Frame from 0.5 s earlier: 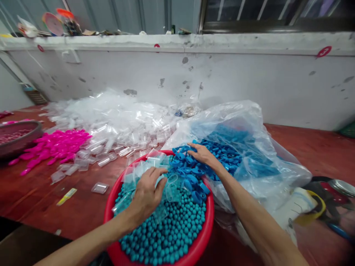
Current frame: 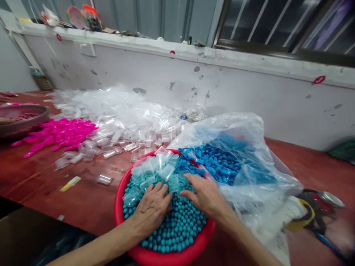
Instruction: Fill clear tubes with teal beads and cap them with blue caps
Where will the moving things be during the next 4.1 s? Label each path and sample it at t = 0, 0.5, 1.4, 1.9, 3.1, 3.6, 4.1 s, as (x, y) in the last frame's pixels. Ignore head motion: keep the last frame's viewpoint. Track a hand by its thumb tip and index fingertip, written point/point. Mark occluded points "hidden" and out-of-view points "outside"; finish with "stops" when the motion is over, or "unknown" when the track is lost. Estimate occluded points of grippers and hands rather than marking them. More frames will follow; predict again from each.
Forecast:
clear plastic tube: hidden (172, 174) (181, 201) (174, 199) (170, 197) (173, 196) (172, 196)
blue cap: hidden hidden (198, 185) (189, 194) (175, 186) (178, 188) (177, 189)
left hand: (170, 204)/(173, 197) (173, 196)/(176, 183) (187, 198)/(187, 199) (178, 195)/(179, 194) (176, 196)/(176, 190) (174, 194)/(177, 184) (173, 196)/(176, 184)
right hand: (183, 186)/(184, 176) (188, 194)/(178, 187) (194, 189)/(192, 186) (193, 192)/(183, 189) (180, 192)/(176, 188) (179, 194)/(179, 186) (179, 193)/(175, 187)

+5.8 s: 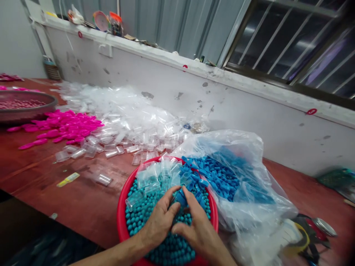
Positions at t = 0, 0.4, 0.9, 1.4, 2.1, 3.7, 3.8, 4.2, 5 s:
clear plastic tube: (177, 205) (179, 215) (77, 230) hidden hidden hidden hidden hidden hidden
blue cap: (180, 197) (181, 207) (84, 214) hidden hidden hidden hidden hidden hidden
clear plastic tube: hidden hidden (186, 200) (186, 200) (184, 196) (189, 203) (187, 201) (187, 201) (178, 206)
blue cap: hidden hidden hidden hidden hidden hidden (202, 186) (201, 193) (184, 197)
left hand: (181, 203)/(183, 187) (187, 215)/(189, 207) (87, 214)/(79, 198) (148, 224)/(157, 218) (160, 218)/(170, 215) (190, 208)/(191, 209) (195, 206)/(192, 208) (195, 202)/(193, 200) (180, 205)/(181, 205)
right hand: (174, 222)/(180, 190) (168, 235)/(181, 200) (191, 215)/(186, 203) (169, 207)/(162, 197) (184, 209)/(176, 200) unknown

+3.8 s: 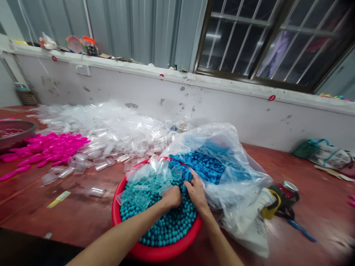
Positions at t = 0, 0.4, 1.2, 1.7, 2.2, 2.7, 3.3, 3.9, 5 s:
clear plastic tube: (177, 192) (176, 191) (166, 195) (166, 198) (168, 198) (165, 201) (166, 202) (162, 207) hidden
blue cap: (188, 176) (187, 181) (172, 188) (170, 188) (171, 189) (167, 192) (169, 195) (163, 198) hidden
left hand: (185, 195)/(183, 197) (183, 190)/(183, 190) (169, 194)/(170, 195) (170, 197)/(170, 194) (170, 197)/(172, 189) (169, 195)/(170, 188) (169, 197)/(171, 191) (167, 201)/(168, 194) unknown
right hand: (186, 182)/(185, 172) (187, 179)/(186, 173) (177, 189)/(171, 182) (175, 188)/(170, 186) (178, 194)/(171, 188) (177, 199)/(166, 193) (175, 194)/(174, 188) (159, 222)/(162, 192) (175, 199)/(175, 184)

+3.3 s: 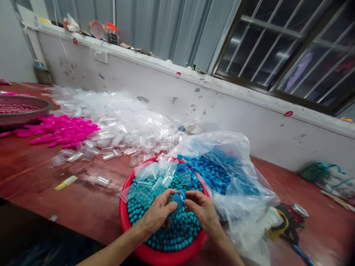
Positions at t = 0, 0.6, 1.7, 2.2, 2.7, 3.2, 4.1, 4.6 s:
right hand: (185, 199)/(183, 193) (166, 225)/(173, 195) (182, 203)/(182, 188) (181, 205)/(177, 190) (191, 206)/(186, 197) (189, 202)/(182, 198) (195, 195)/(190, 187) (191, 195)/(188, 190)

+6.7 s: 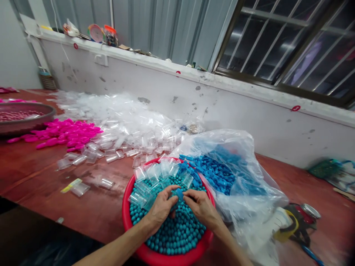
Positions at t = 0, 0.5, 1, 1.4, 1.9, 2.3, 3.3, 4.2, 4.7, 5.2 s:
clear plastic tube: (175, 202) (176, 202) (177, 208) (172, 204) (111, 210) hidden hidden hidden hidden hidden
blue cap: (179, 194) (178, 194) (177, 196) (172, 195) (116, 198) hidden hidden hidden hidden hidden
clear plastic tube: (80, 188) (80, 188) (80, 188) (80, 188) (80, 188) (80, 188) (120, 154) hidden hidden hidden
left hand: (181, 197)/(181, 187) (180, 197)/(180, 188) (182, 199)/(184, 192) (174, 198)/(178, 192) (116, 196)/(118, 194) (33, 240)/(33, 229) (125, 158)/(126, 153) (154, 189)/(156, 183) (173, 196)/(172, 195) (174, 198)/(171, 196)
right hand: (184, 197)/(180, 203) (187, 192)/(185, 181) (172, 219)/(178, 187) (169, 222)/(174, 189) (173, 208)/(170, 192) (149, 214)/(141, 201) (167, 192)/(167, 176) (170, 205)/(169, 196) (174, 208)/(171, 194) (177, 192)/(176, 178)

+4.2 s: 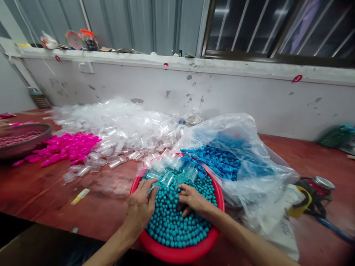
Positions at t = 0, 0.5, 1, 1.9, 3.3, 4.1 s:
blue cap: hidden hidden hidden (201, 183) (180, 194) (177, 195)
left hand: (157, 187)/(159, 181) (177, 191)/(177, 191) (178, 193)/(176, 191) (178, 194)/(177, 192) (181, 199)/(181, 193) (178, 196)/(179, 191)
right hand: (177, 200)/(175, 192) (180, 203)/(175, 189) (181, 186)/(178, 173) (197, 188)/(195, 179) (185, 199)/(176, 192) (185, 198)/(181, 191)

